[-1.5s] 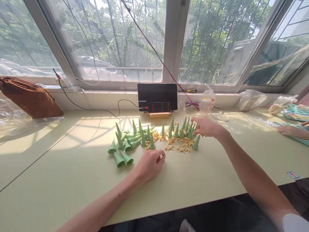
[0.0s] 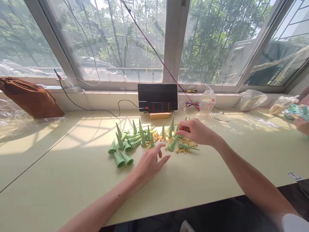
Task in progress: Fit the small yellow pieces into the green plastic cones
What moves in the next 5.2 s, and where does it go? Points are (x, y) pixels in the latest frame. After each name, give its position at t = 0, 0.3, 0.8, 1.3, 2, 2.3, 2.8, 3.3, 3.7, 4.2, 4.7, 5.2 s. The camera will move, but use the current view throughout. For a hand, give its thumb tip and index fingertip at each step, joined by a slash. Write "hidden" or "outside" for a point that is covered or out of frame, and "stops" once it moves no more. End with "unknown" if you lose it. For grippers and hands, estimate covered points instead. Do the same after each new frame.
green plastic cone: (173, 144) (163, 149) (166, 149) (161, 145) (161, 145) (161, 146) (162, 146) (162, 145) (162, 145) (160, 143) stops
left hand: (168, 156)/(166, 150) (167, 155)/(162, 157) (168, 158)/(168, 155) (165, 151)/(162, 149) (165, 151)/(161, 149) (165, 151)/(161, 149) (165, 152)/(162, 150) stops
right hand: (177, 132)/(184, 136) (165, 134)/(170, 141) (170, 137)/(174, 145) (169, 138)/(169, 142) (170, 145)/(166, 143) (169, 145)/(167, 140) (169, 145)/(167, 142) (169, 145)/(166, 140) (168, 143)/(166, 142) (166, 146)/(164, 147) (167, 146)/(165, 149) (169, 144)/(167, 148)

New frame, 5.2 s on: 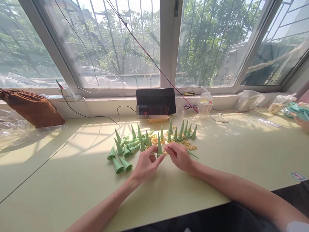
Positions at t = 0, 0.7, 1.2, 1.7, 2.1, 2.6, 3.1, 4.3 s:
green plastic cone: (160, 146) (159, 148) (158, 149) (158, 150) (158, 153) stops
left hand: (165, 155)/(163, 153) (164, 155)/(163, 155) (165, 156)/(161, 157) (165, 156)/(159, 159) stops
right hand: (167, 148)/(166, 152) (165, 150)/(168, 157) (164, 151)/(168, 158) (164, 151)/(168, 158) (164, 151)/(169, 158) (164, 152)/(170, 159) stops

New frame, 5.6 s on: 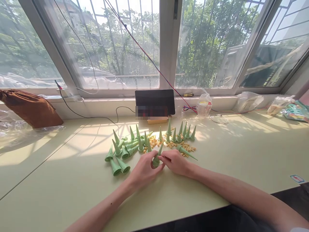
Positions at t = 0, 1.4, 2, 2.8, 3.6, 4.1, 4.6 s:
green plastic cone: (158, 157) (158, 155) (158, 155) (158, 155) (156, 150) (155, 144) (155, 144)
left hand: (162, 163)/(155, 164) (162, 163)/(157, 163) (162, 163)/(156, 164) (159, 164)/(156, 164) (163, 157)/(158, 155) (160, 152)/(158, 150) (159, 151)/(157, 152)
right hand: (160, 157)/(169, 164) (161, 156)/(169, 163) (161, 157)/(168, 164) (160, 158)/(167, 165) (163, 152)/(160, 152) stops

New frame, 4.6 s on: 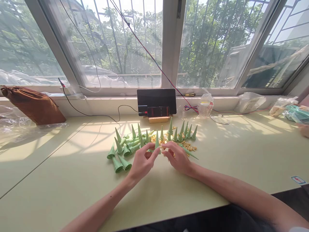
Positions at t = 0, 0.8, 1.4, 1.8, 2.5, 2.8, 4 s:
green plastic cone: (157, 142) (161, 148) (160, 146) (160, 150) (160, 152) stops
left hand: (160, 149)/(158, 151) (162, 153)/(162, 150) (162, 152)/(160, 149) (159, 147)/(155, 158) (160, 147)/(158, 161) (161, 151)/(159, 159) (162, 154)/(161, 155)
right hand: (164, 152)/(162, 149) (166, 150)/(170, 158) (166, 149)/(168, 157) (167, 150)/(166, 155) (165, 151)/(165, 156) (165, 150)/(165, 152) (166, 149)/(166, 151)

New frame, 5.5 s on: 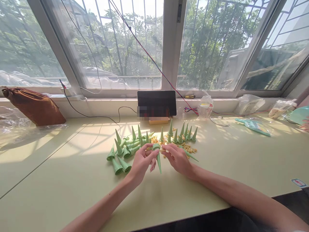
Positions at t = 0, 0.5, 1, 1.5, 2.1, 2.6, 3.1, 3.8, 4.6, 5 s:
left hand: (160, 150)/(155, 148) (160, 150)/(155, 148) (162, 152)/(157, 149) (162, 153)/(159, 149) (161, 154)/(160, 149) (161, 155)/(162, 145) (160, 155)/(162, 144) (161, 157)/(162, 150) (162, 159)/(162, 153) (162, 159)/(163, 155)
right hand: (164, 153)/(161, 148) (164, 153)/(161, 150) (164, 155)/(161, 156) (164, 155)/(165, 161) (164, 155)/(168, 161) (164, 156)/(168, 161) (164, 157)/(169, 162) stops

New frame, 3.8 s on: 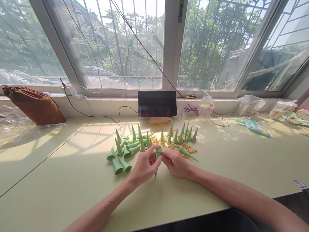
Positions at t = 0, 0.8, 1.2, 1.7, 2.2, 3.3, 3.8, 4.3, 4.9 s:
green plastic cone: (157, 160) (158, 161) (157, 160) (158, 161) (158, 161) (160, 156) (160, 155) stops

